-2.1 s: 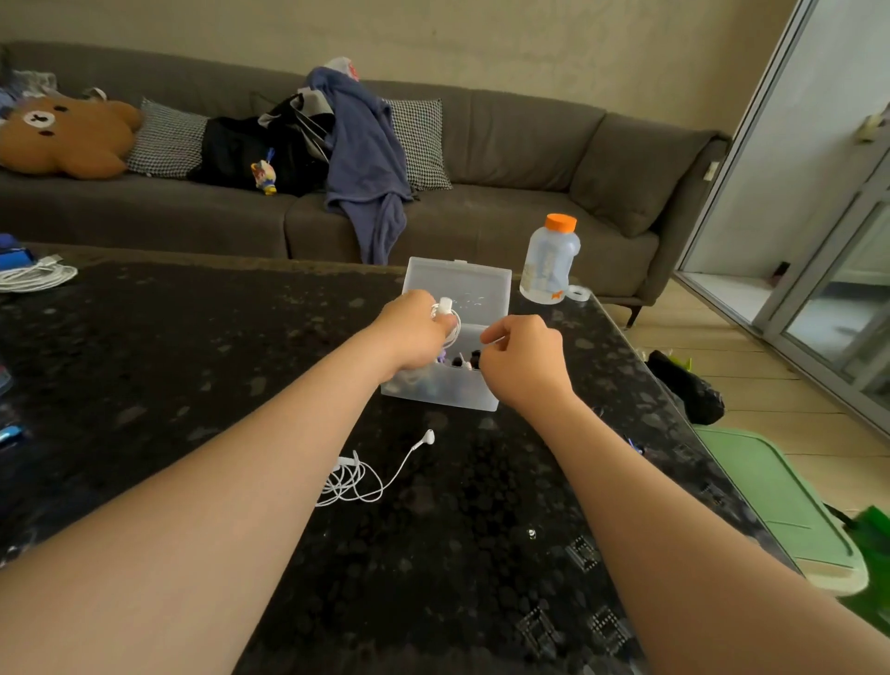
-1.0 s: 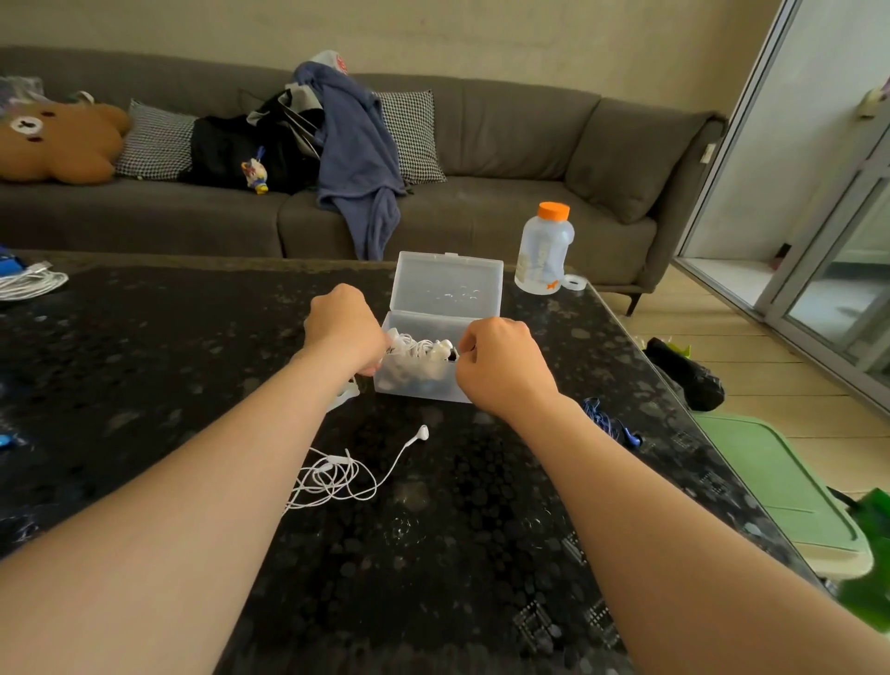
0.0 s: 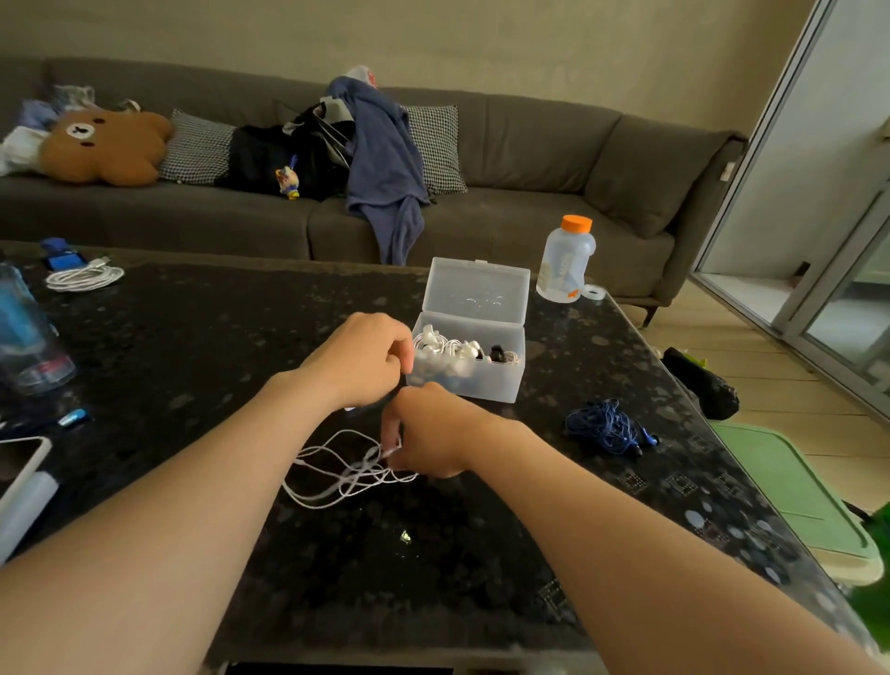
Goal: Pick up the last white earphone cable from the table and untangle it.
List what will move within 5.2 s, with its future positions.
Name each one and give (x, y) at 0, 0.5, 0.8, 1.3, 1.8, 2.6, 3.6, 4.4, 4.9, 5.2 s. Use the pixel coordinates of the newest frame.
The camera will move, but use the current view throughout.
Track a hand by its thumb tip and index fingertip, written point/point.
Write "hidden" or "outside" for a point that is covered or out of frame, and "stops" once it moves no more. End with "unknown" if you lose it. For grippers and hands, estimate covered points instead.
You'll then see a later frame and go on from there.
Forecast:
white earphone cable: (350, 470) (355, 489) (352, 478) (395, 400) (449, 391) (455, 348) (458, 402) (443, 423) (424, 394) (428, 407)
left hand: (385, 355)/(409, 372) (384, 477)/(396, 449) (377, 453)/(412, 430) (408, 357)/(418, 347) (395, 298)/(396, 309) (381, 322)/(353, 346) (349, 371)/(329, 352) unknown
right hand: (391, 455)/(387, 452) (406, 456)/(418, 443) (411, 459)/(418, 455) (449, 325)/(450, 362) (451, 281)/(447, 316) (519, 300)/(523, 316) (563, 310)/(557, 350) (501, 343)/(517, 378) (541, 383)/(553, 379) (501, 460)/(517, 395)

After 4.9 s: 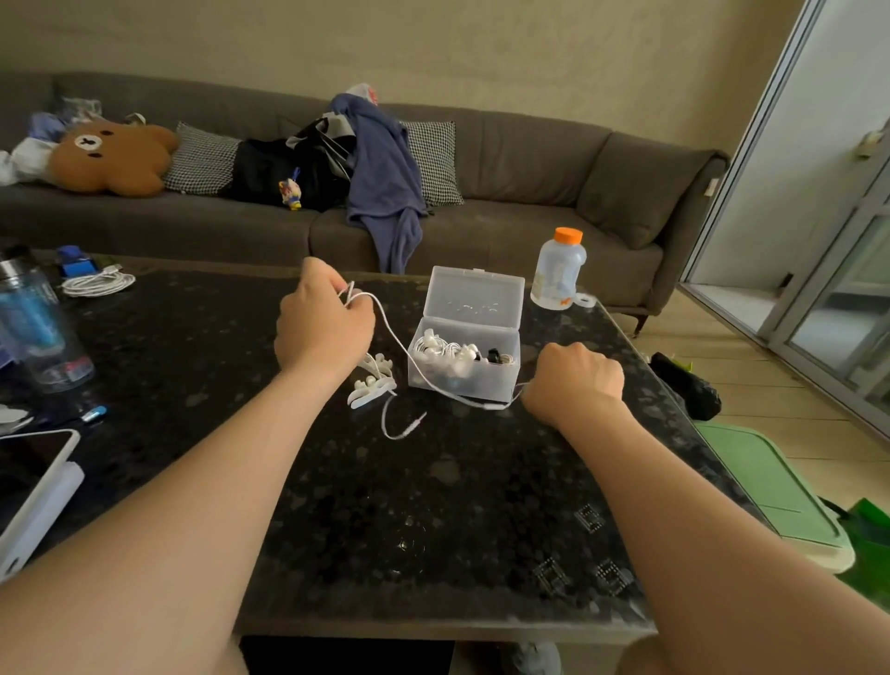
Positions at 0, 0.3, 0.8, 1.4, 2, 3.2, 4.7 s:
white earphone cable: (431, 385) (436, 396) (444, 334) (449, 383) (465, 328) (439, 357) (429, 352)
left hand: (353, 291)/(340, 287) (412, 313)/(401, 333) (460, 352)/(422, 333) (433, 336)/(435, 365) (403, 298)/(414, 315) (456, 309)/(477, 331) (425, 319)/(447, 326)
right hand: (535, 382)/(546, 379) (498, 452)/(512, 394) (461, 315)/(463, 343) (446, 338)/(428, 316) (528, 358)/(543, 354) (483, 334)/(475, 360) (414, 389)/(415, 414)

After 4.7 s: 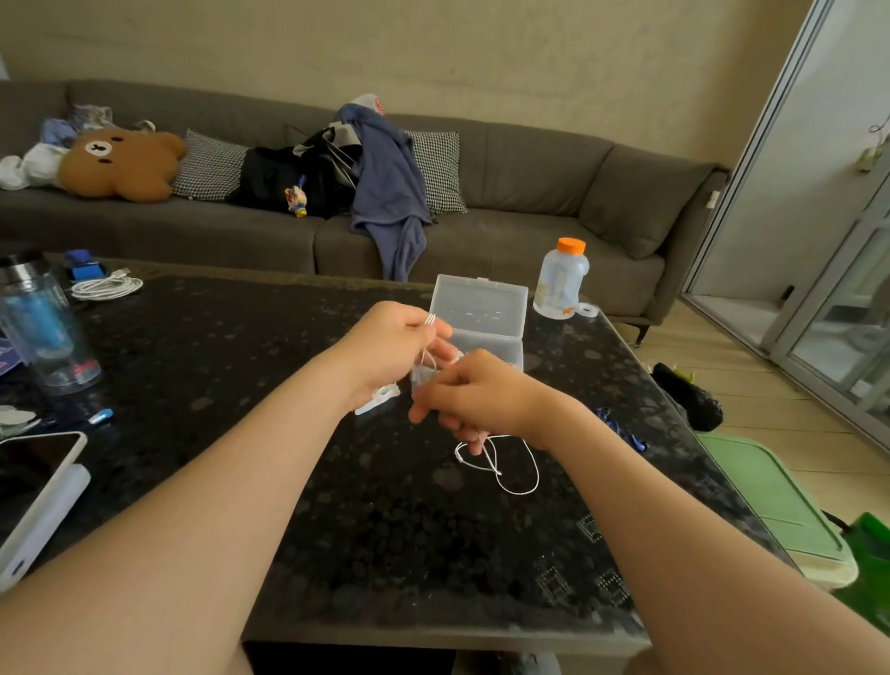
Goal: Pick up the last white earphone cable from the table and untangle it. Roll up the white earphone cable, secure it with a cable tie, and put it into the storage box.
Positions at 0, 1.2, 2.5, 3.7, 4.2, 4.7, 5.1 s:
white earphone cable: (434, 359) (434, 358) (446, 344) (432, 360) (412, 337) (425, 337) (423, 333)
left hand: (430, 327)/(452, 334) (431, 341)/(450, 373) (459, 315)/(483, 339) (448, 336)/(460, 360) (410, 323)/(408, 336) (414, 349)/(437, 339) (413, 321)/(426, 329)
right hand: (419, 396)/(419, 421) (453, 338)/(450, 368) (474, 325)/(461, 359) (451, 316)/(429, 326) (436, 326)/(416, 339) (446, 321)/(430, 341) (448, 335)/(431, 352)

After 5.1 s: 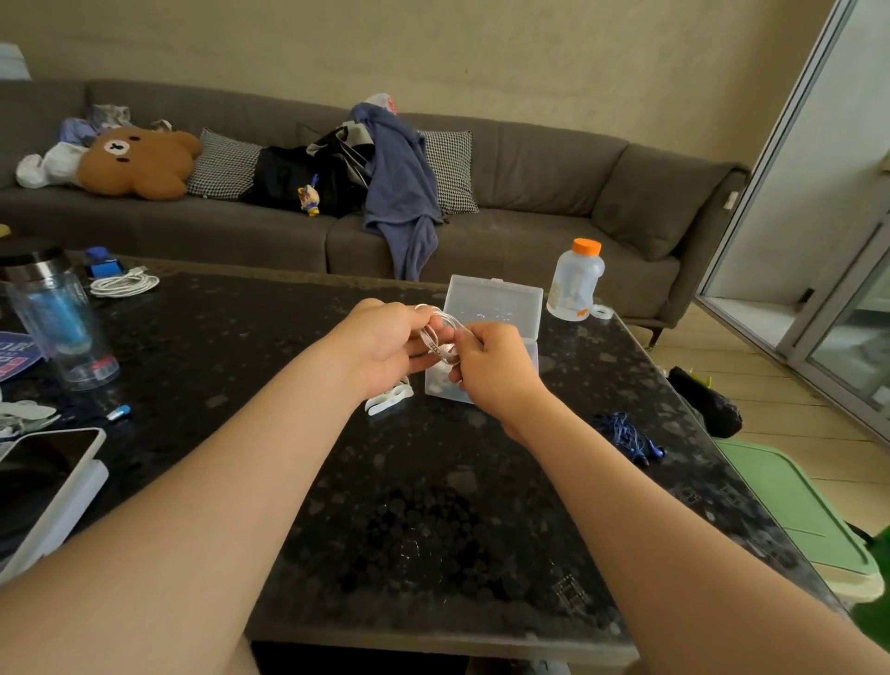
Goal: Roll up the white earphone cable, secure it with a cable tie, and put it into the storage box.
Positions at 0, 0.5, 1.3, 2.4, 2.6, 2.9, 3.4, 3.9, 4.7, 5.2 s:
white earphone cable: (438, 334) (399, 339) (407, 348) (446, 347) (447, 347) (449, 350) (443, 344) (447, 337) (496, 346) (520, 351)
white clip-style cable tie: (389, 398) (389, 398) (403, 413) (483, 321) (486, 318) (477, 328) (466, 343) (463, 337) (518, 359) (534, 358)
left hand: (428, 322)/(442, 330) (386, 302)/(394, 326) (394, 339)/(386, 325) (445, 326)/(454, 346) (446, 325)/(457, 338) (450, 327)/(459, 339) (446, 324)/(457, 334) (448, 316)/(462, 327) (496, 350)/(508, 360) (525, 347)/(536, 334)
right hand: (463, 336)/(446, 353) (419, 390)/(405, 386) (405, 434)/(413, 409) (465, 339)/(476, 303) (471, 329)/(479, 296) (465, 334)/(471, 318) (457, 339)/(445, 331) (472, 334)/(451, 316) (499, 353)/(495, 355) (516, 372)/(535, 346)

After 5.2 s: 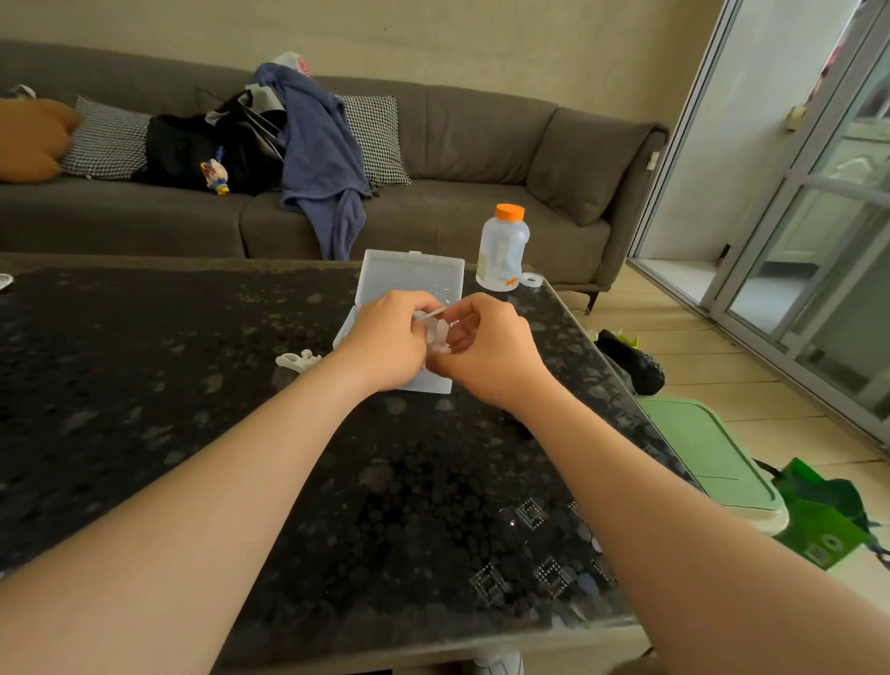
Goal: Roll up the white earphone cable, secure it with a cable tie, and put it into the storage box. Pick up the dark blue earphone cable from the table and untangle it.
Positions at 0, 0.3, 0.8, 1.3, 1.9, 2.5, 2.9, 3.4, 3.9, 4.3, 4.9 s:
white earphone cable: (431, 328) (431, 328) (433, 337) (431, 336) (433, 338) (425, 335) (426, 330) (417, 287) (405, 325) (411, 331) hidden
white clip-style cable tie: (441, 335) (443, 330) (450, 306) (442, 304) (449, 311) (443, 314) (445, 311) (435, 269) (417, 313) hidden hidden
left hand: (435, 324)/(447, 309) (424, 325)/(429, 300) (436, 316)/(452, 308) (421, 317)/(426, 311) (420, 313)/(428, 317) (412, 307)/(412, 309) (434, 325)/(433, 319) (407, 282)/(410, 273) (399, 318)/(402, 324) (394, 335)/(408, 343) (440, 355)/(452, 371)
right hand: (427, 352)/(447, 321) (436, 338)/(437, 312) (442, 308)/(447, 308) (433, 308)/(440, 315) (435, 318)/(444, 331) (424, 324)/(441, 331) (434, 325)/(442, 327) (425, 279)/(441, 277) (410, 320)/(430, 317) (421, 331)/(441, 335) (518, 406)/(530, 391)

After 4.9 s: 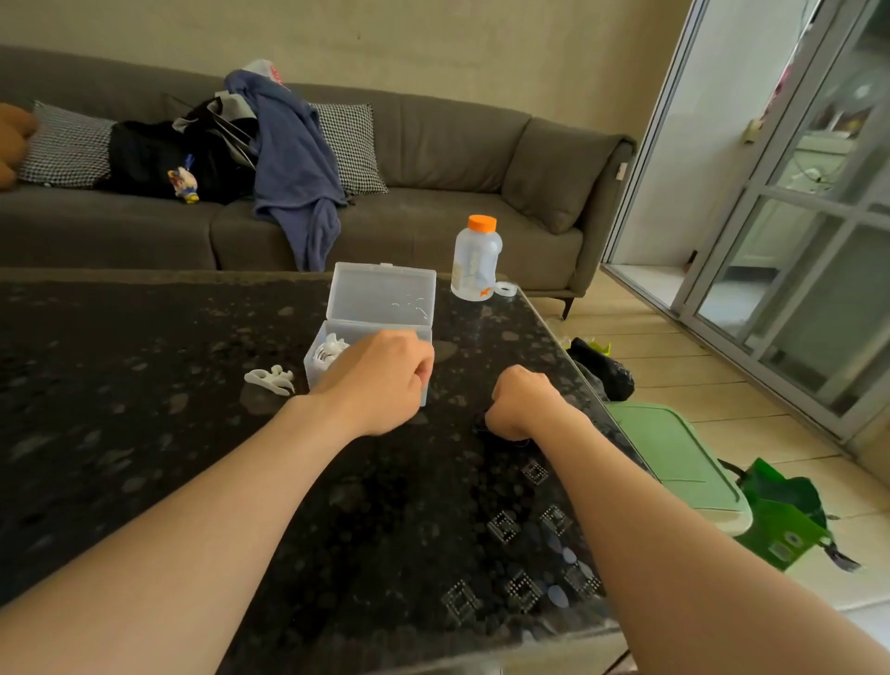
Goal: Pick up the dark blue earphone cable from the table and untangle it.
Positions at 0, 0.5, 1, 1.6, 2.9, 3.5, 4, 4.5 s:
dark blue earphone cable: (489, 426) (430, 376) (420, 371) (510, 350) (479, 351) (486, 351) (484, 344) (486, 361)
left hand: (411, 370)/(421, 386) (426, 374)/(432, 353) (421, 335)/(420, 339) (487, 349)/(479, 324) (462, 345)/(458, 323) (473, 343)/(469, 330) (444, 328)/(463, 312) (476, 349)/(475, 343)
right hand: (490, 418)/(502, 402) (445, 370)/(430, 365) (423, 368)/(429, 357) (548, 323)/(524, 311) (500, 374)/(496, 332) (503, 354)/(494, 333) (515, 349)/(525, 325) (509, 366)/(502, 329)

